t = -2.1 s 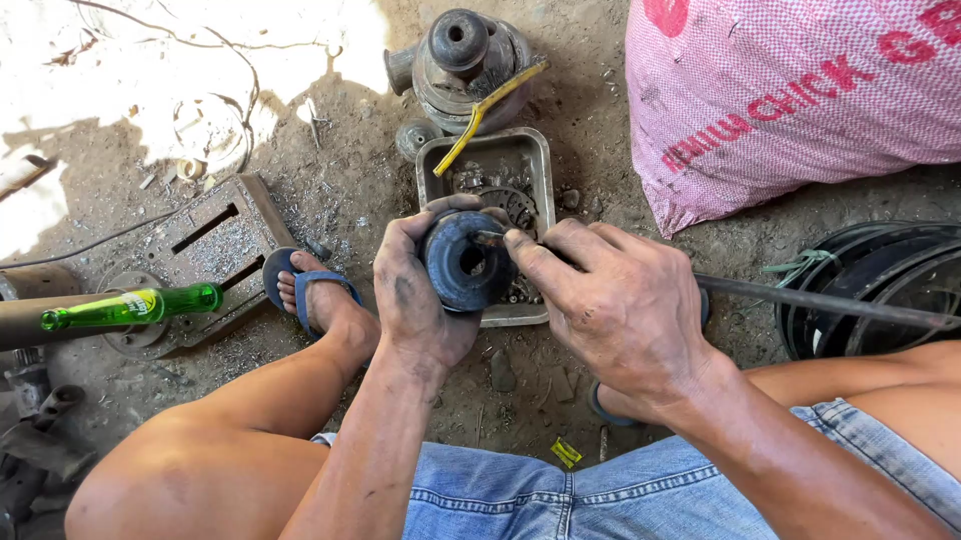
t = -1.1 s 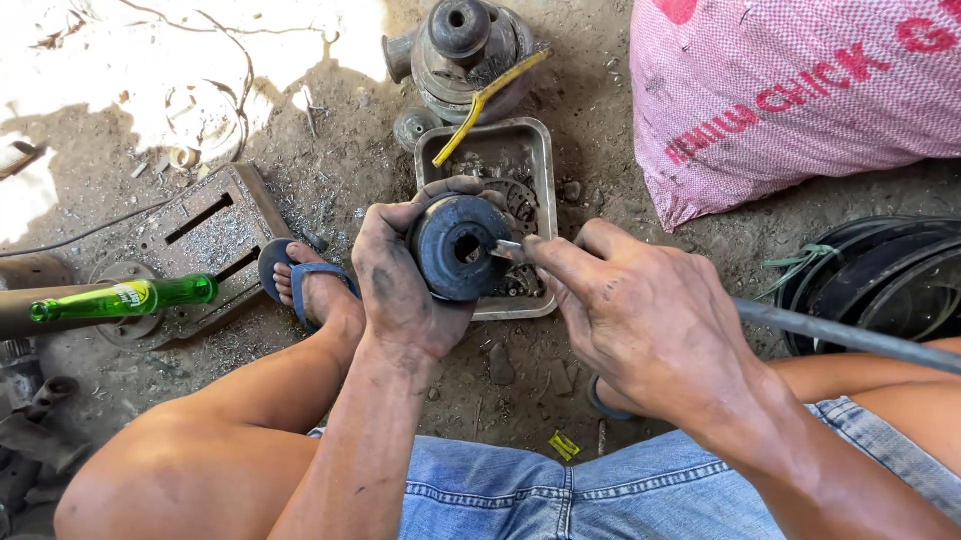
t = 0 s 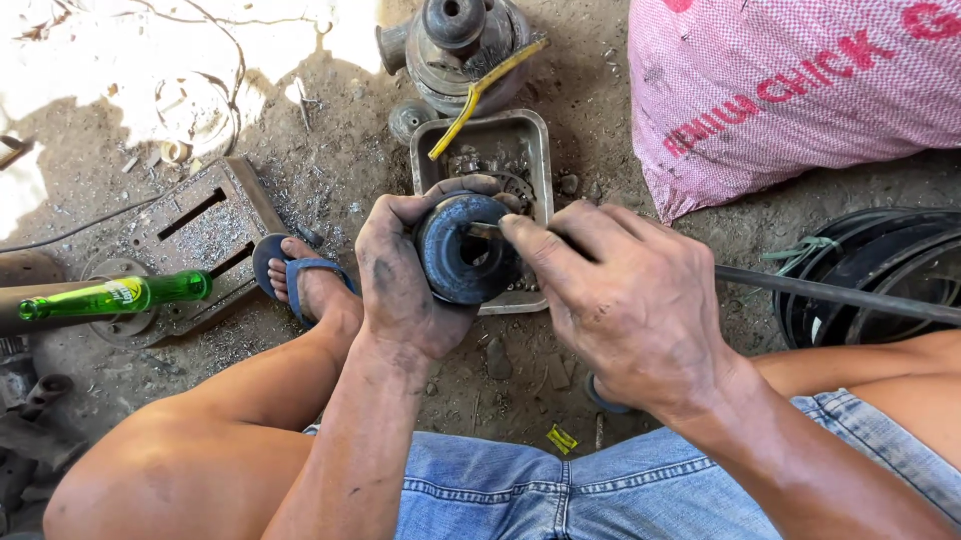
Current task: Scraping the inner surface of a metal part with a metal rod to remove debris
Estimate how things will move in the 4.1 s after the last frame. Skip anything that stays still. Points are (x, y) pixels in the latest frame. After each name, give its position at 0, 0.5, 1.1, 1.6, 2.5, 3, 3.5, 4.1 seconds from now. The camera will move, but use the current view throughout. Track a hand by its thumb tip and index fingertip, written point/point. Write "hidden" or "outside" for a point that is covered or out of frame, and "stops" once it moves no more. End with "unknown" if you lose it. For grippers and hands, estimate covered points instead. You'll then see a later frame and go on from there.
long metal rod with flat tip: (728, 274) (738, 288) (742, 282) (734, 298) (732, 256) (759, 259) (729, 286) (721, 315)
left hand: (426, 205)/(490, 182) (410, 201)/(472, 175) (425, 177)/(481, 162) (412, 187)/(484, 177) (453, 207)/(512, 212) (412, 168)/(495, 172) (425, 186)/(496, 188) (432, 191)/(497, 190)
right hand: (529, 253)/(507, 222) (556, 252)/(527, 216) (551, 240)/(545, 207) (540, 244)/(532, 217) (528, 259)/(514, 242) (554, 267)/(543, 244) (523, 282)/(512, 256) (520, 295)/(515, 265)

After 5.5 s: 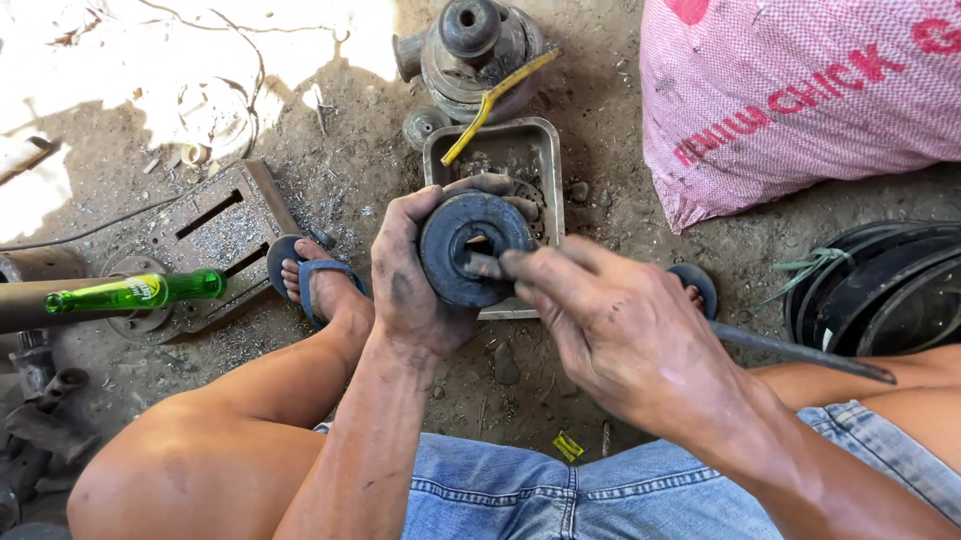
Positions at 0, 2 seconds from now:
round dark metal part with center hole: (475, 249) (497, 234)
long metal rod with flat tip: (712, 328) (528, 240)
left hand: (432, 193)/(504, 184) (450, 213)/(474, 186)
right hand: (526, 294)/(506, 266) (534, 256)/(515, 229)

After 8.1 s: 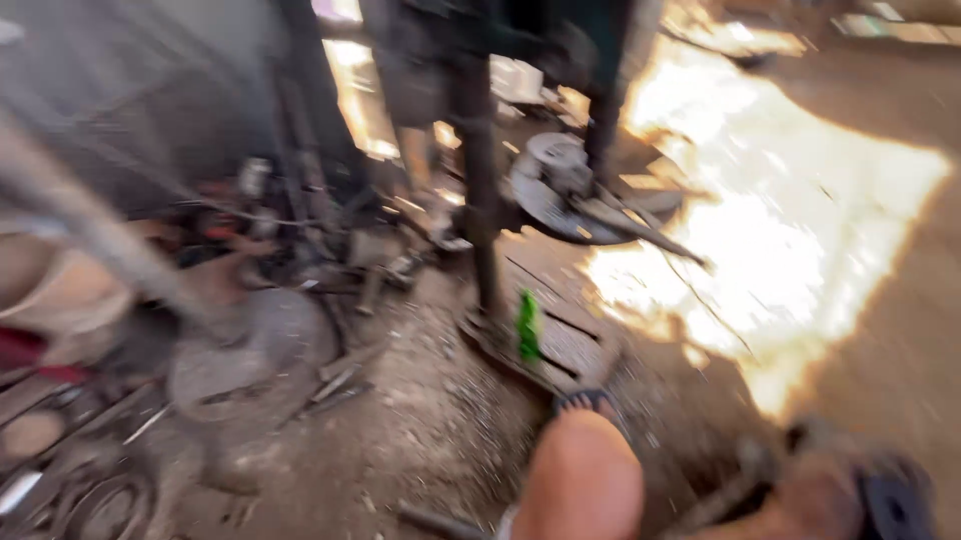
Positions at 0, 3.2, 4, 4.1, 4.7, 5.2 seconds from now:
round dark metal part with center hole: (895, 503) hidden outside outside outside outside
left hand: (621, 269)/(628, 273) outside outside outside outside outside

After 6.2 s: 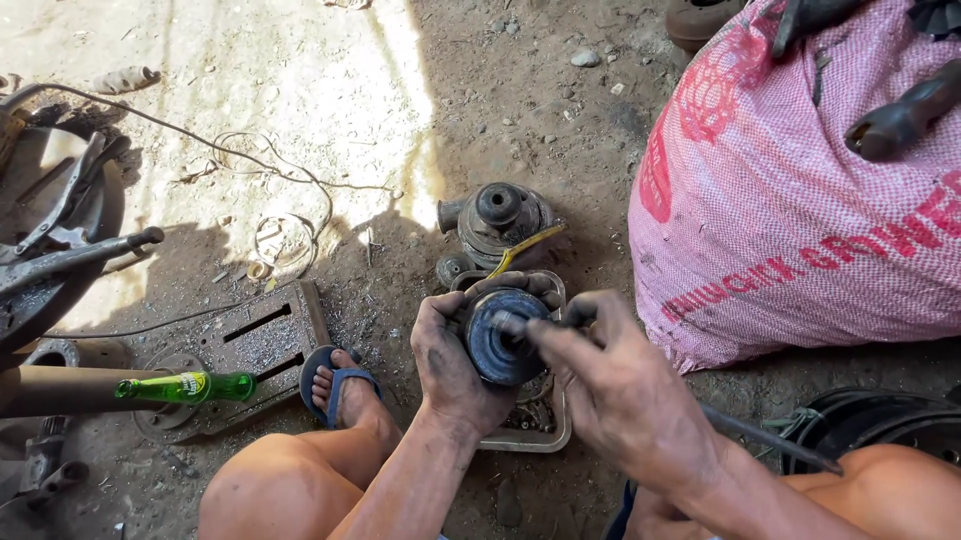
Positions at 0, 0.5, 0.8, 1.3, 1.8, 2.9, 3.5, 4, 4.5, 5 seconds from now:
round dark metal part with center hole: (508, 336) (505, 334) (503, 333) (498, 324) (505, 327) (511, 327) (509, 328) (491, 308) (496, 314) (502, 317)
long metal rod with flat tip: (706, 411) (700, 418) (688, 416) (715, 414) (698, 400) (669, 391) (689, 430) (678, 369) (640, 391) (639, 380)
left hand: (463, 296)/(522, 276) (465, 302)/(517, 275) (466, 302)/(515, 276) (449, 287)/(508, 261) (471, 288)/(513, 270) (478, 291)/(517, 269) (481, 290)/(521, 270) (482, 296)/(485, 278) (454, 277)/(529, 266) (458, 284)/(511, 266)
right hand: (544, 365)/(523, 334) (549, 356)/(521, 325) (544, 371)/(511, 333) (559, 332)/(542, 300) (559, 360)/(525, 326) (547, 342)/(535, 313) (538, 359)/(520, 330) (584, 326)/(559, 283) (554, 373)/(516, 335) (555, 355)/(525, 311)

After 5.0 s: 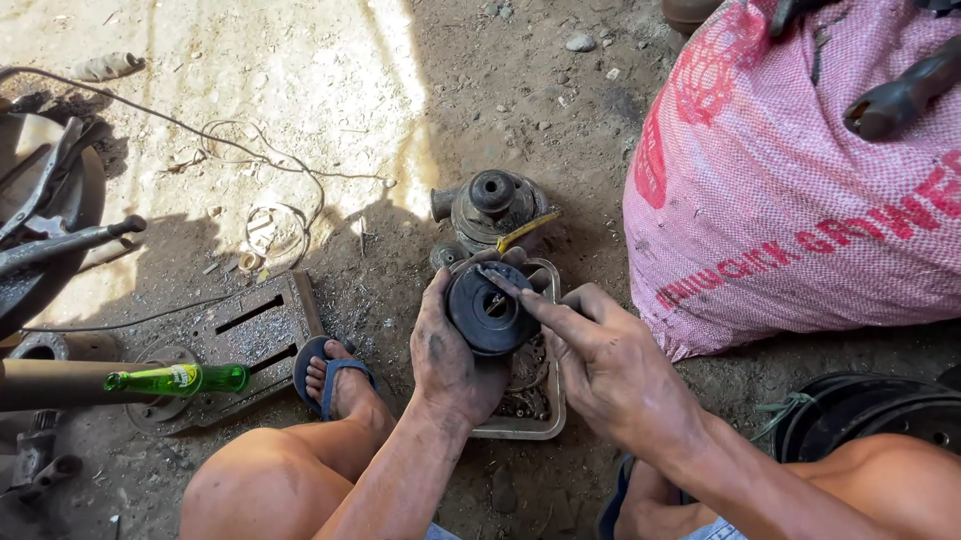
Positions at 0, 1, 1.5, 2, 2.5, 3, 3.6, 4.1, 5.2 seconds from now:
round dark metal part with center hole: (493, 306) (494, 306) (486, 294) (482, 305) (485, 310) (486, 309) (489, 309) (467, 294) (486, 310)
long metal rod with flat tip: (631, 368) (636, 361) (633, 368) (619, 382) (618, 393) (608, 400) (618, 391) (640, 338) (610, 380)
left hand: (448, 273)/(501, 254) (443, 267)/(496, 260) (440, 267)/(482, 258) (428, 266)/(498, 253) (437, 268)/(500, 253) (439, 270)/(497, 255) (440, 269)/(503, 258) (433, 273)/(471, 257) (450, 283)/(507, 256)
right hand: (546, 343)/(515, 300) (554, 327)/(526, 283) (556, 335)/(526, 297) (541, 356)/(504, 319) (551, 362)/(503, 319) (534, 366)/(494, 314) (532, 346)/(503, 307) (577, 309)/(551, 266) (530, 346)/(506, 297)

